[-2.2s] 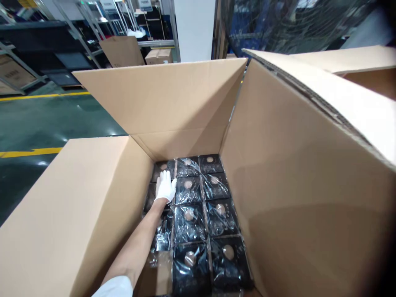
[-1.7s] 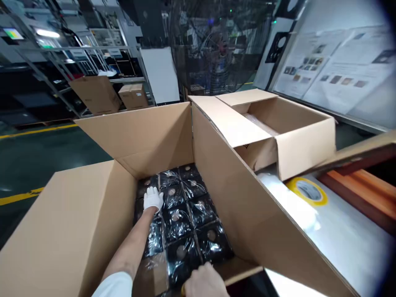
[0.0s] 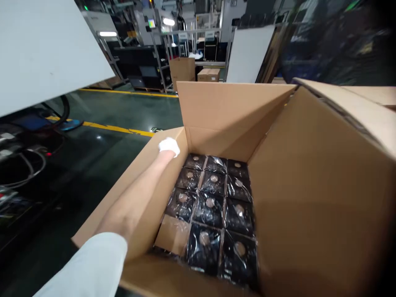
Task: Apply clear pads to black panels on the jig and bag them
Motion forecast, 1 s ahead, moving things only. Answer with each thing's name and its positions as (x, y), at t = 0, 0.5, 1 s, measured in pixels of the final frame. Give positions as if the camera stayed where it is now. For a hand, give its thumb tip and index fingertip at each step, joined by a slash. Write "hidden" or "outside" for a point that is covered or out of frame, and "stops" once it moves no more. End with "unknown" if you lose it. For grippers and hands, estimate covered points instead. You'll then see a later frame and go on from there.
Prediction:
left hand: (178, 149)/(172, 146) (187, 137)/(181, 132) (187, 135)/(181, 131)

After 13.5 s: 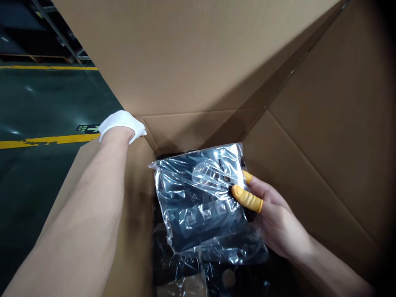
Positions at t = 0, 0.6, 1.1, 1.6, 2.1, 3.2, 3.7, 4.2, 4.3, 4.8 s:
bagged black panel: (201, 198) hidden hidden hidden hidden hidden (264, 235) (251, 185) (251, 189) (244, 184)

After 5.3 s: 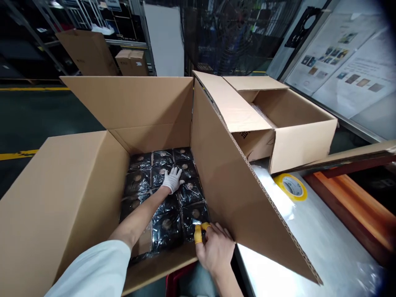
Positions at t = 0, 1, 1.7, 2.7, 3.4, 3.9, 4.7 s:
bagged black panel: (133, 209) hidden (140, 210) outside outside outside (138, 210)

